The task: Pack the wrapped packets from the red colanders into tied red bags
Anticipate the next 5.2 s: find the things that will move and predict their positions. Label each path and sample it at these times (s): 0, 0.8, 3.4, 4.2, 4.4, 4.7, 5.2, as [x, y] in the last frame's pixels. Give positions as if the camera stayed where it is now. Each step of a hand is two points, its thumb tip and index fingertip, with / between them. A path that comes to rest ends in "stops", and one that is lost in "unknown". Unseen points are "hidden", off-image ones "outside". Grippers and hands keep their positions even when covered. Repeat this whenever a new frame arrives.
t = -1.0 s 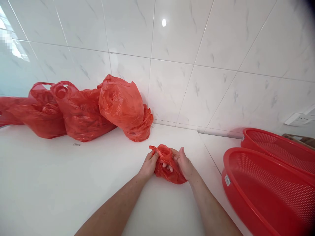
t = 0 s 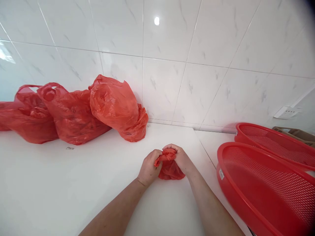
small red plastic bag of packets: [170, 166] [177, 166] [57, 168] stops
red bag stuffed with spare bags: [114, 103] [114, 103] [139, 91] [168, 135] [170, 134] [175, 131] [172, 129]
left hand: [159, 161]/[164, 159] [176, 181]/[182, 188] [129, 109]/[125, 102] [159, 143]/[148, 133] [170, 155]/[160, 138] [173, 169]/[173, 150] [148, 148]/[148, 138]
right hand: [168, 155]/[164, 150] [187, 151]/[185, 147] [182, 150]/[181, 150] [183, 144]/[185, 138] [185, 143]/[187, 141] [202, 143]/[193, 141] [174, 148]/[190, 138]

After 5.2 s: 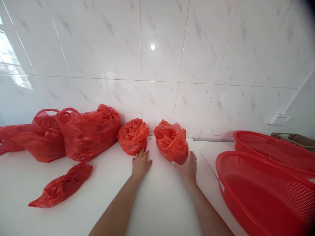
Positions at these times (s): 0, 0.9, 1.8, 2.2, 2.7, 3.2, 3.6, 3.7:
left hand: [150, 161]/[149, 152] [148, 164]/[147, 158] [149, 166]/[150, 159] [149, 165]/[147, 155] [147, 160]/[141, 164] [149, 170]/[141, 174] [152, 172]/[143, 176] [152, 171]/[143, 176]
right hand: [175, 160]/[189, 149] [180, 156]/[190, 149] [183, 154]/[183, 153] [188, 155]/[196, 150] [188, 162]/[189, 159] [183, 169]/[181, 167] [181, 169]/[179, 169] [179, 169]/[178, 170]

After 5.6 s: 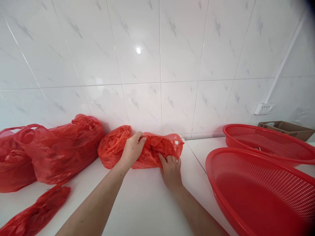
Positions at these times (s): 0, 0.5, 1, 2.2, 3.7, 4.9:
red bag stuffed with spare bags: [155, 151] [161, 157] [157, 158] [154, 140] [149, 137] [149, 137]
thin red plastic bag with handles: hidden hidden [169, 155] [161, 185] [141, 177] [151, 199]
left hand: [144, 138]/[145, 143] [154, 170]/[161, 174] [155, 164]/[155, 148] [162, 149]/[161, 143] [151, 208]/[147, 188] [130, 183]/[134, 186]
right hand: [165, 164]/[160, 155] [159, 166]/[156, 160] [174, 147]/[168, 149] [190, 141]/[187, 160] [146, 180]/[148, 182] [162, 178]/[166, 174]

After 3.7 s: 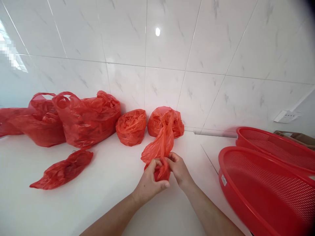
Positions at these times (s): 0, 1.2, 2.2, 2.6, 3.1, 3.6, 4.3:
thin red plastic bag with handles: [159, 154] [166, 173] [161, 158] [165, 160] [164, 164] [165, 175] [165, 167]
red plastic colander: [277, 148] [277, 148] [277, 148] [277, 148] [277, 148] [277, 148] [246, 156]
left hand: [169, 179]/[165, 164] [149, 158]/[152, 160] [138, 153]/[139, 150] [144, 154]/[146, 150] [143, 151]/[140, 144] [154, 177]/[160, 167] [148, 161]/[141, 148]
right hand: [164, 158]/[164, 160] [176, 159]/[179, 157] unknown

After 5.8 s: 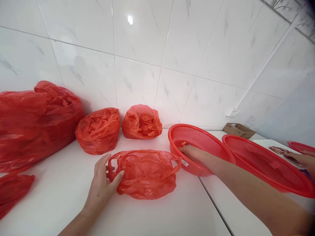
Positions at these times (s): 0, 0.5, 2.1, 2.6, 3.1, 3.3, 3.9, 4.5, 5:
thin red plastic bag with handles: [146, 174] [146, 174] [146, 177] [146, 177] [144, 181] [143, 180] [144, 179] [146, 189] [144, 182]
bunch of dark red wrapped packets: hidden [179, 135] [150, 178] [150, 178] [150, 178] [150, 178] [142, 194] hidden hidden
small red wrapped packet: [208, 155] [208, 155] [190, 155] [191, 141] [146, 173] [136, 177] hidden hidden hidden
left hand: [122, 171]/[110, 154] [121, 173]/[117, 157] [122, 174]/[122, 160] [121, 172]/[112, 155] [117, 173]/[107, 156] [113, 171]/[103, 157] [106, 153]/[103, 145] [94, 190]/[90, 148] [136, 175]/[139, 162]

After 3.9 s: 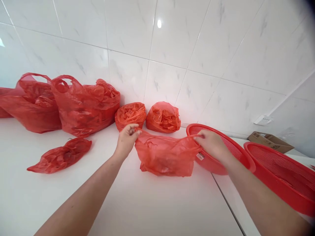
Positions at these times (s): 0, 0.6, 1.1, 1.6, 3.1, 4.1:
thin red plastic bag with handles: [166, 155] [169, 159] [166, 156] [160, 152] [163, 165] [165, 162]
left hand: [141, 131]/[139, 125] [137, 149]/[133, 125] [161, 150]/[162, 144] [147, 142]/[151, 139] [156, 146]/[157, 143] [158, 152]/[164, 147]
right hand: [198, 139]/[200, 142] [206, 159]/[209, 141] [177, 140]/[173, 139] [173, 140]/[168, 138] [163, 152]/[160, 150] [171, 142]/[167, 142]

